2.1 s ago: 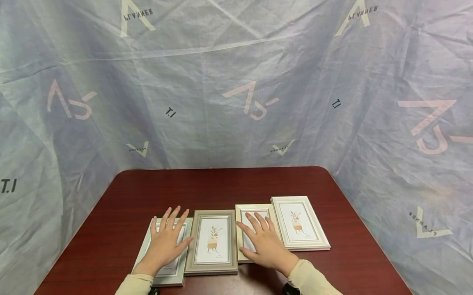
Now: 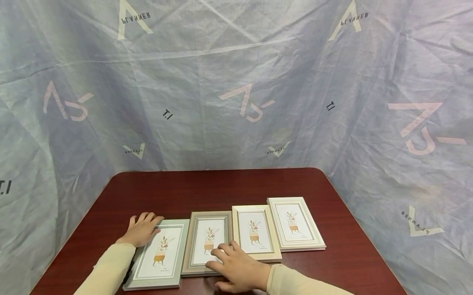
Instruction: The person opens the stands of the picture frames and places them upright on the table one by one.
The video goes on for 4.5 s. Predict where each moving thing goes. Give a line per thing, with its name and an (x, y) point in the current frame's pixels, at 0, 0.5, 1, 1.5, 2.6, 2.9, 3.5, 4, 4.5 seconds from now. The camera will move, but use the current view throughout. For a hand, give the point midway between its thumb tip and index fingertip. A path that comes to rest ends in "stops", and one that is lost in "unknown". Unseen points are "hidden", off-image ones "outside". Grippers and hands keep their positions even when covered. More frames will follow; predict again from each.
pale green picture frame: (159, 252) (158, 252) (157, 249) (156, 248) (159, 232) (171, 227) (193, 223) (211, 220) (216, 217)
left hand: (162, 226) (160, 224) (156, 218) (155, 215) (157, 203) (168, 196) (192, 194) (211, 195) (215, 199)
right hand: (211, 276) (216, 260) (227, 243) (235, 231) (255, 207) (258, 202) (263, 194) (265, 194) (266, 196)

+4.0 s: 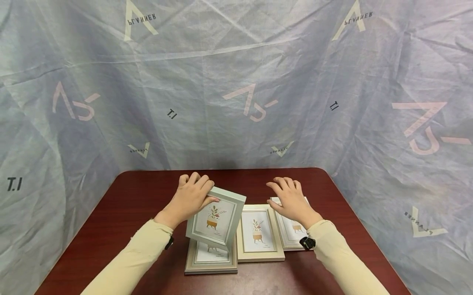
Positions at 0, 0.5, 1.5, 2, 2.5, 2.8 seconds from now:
pale green picture frame: (214, 217) (219, 215) (227, 210) (234, 213) (237, 213) (239, 215)
left hand: (215, 193) (218, 197) (219, 205) (218, 207) stops
right hand: (268, 193) (269, 195) (266, 202) (264, 203) stops

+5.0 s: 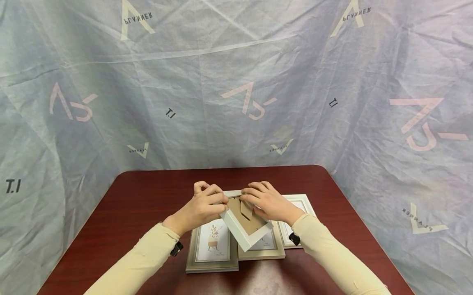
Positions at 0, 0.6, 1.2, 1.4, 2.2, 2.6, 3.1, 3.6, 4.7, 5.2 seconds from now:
pale green picture frame: (244, 218) (243, 218) (243, 218) (243, 217) (244, 218) (244, 218) (240, 217) (234, 214) (228, 204) (228, 204)
left hand: (227, 214) (226, 214) (225, 214) (225, 215) (227, 216) (226, 215) (223, 214) (222, 208) (222, 195) (224, 193)
right hand: (247, 203) (250, 199) (252, 198) (252, 198) (252, 200) (253, 199) (262, 194) (270, 194) (270, 194) (259, 201)

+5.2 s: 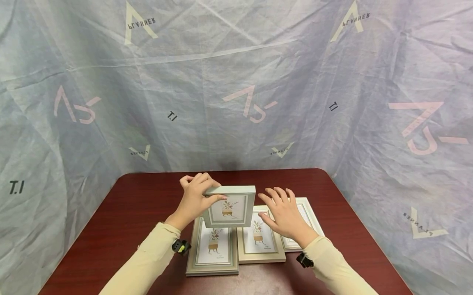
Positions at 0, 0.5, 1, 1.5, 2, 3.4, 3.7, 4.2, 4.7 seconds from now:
pale green picture frame: (228, 206) (231, 206) (232, 206) (232, 201) (229, 194) (224, 188) (223, 187) (218, 187) (215, 189)
left hand: (224, 195) (226, 194) (225, 192) (225, 183) (223, 174) (221, 171) (220, 170) (217, 168) (214, 171)
right hand: (260, 204) (255, 207) (254, 208) (253, 201) (249, 193) (241, 187) (240, 186) (236, 186) (233, 189)

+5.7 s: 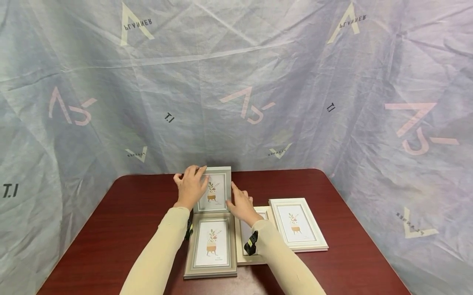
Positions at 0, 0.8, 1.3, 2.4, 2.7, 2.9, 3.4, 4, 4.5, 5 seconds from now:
left hand: (207, 172) (206, 175) (204, 175) (209, 199) (208, 208) (206, 212) (200, 219) (201, 219) (199, 219) (199, 215)
right hand: (229, 191) (229, 195) (231, 196) (241, 207) (242, 211) (243, 212) (247, 217) stops

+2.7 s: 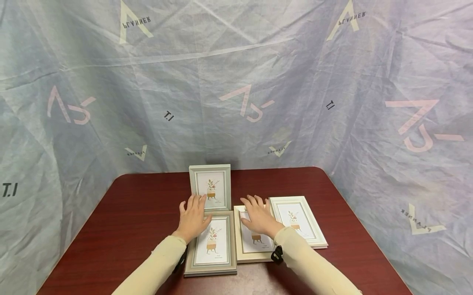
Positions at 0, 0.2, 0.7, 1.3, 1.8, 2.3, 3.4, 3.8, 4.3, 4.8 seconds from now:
taupe picture frame: (211, 242) (211, 242) (211, 242) (211, 242) (209, 243) (207, 241) (212, 240) (209, 233) (208, 223) (210, 215)
left hand: (208, 205) (206, 210) (200, 216) (200, 217) (199, 217) (199, 213) (210, 203) (210, 196) (212, 189) (215, 188)
right hand: (242, 209) (243, 210) (246, 214) (247, 216) (248, 216) (247, 214) (251, 206) (253, 204) (257, 201) (260, 196)

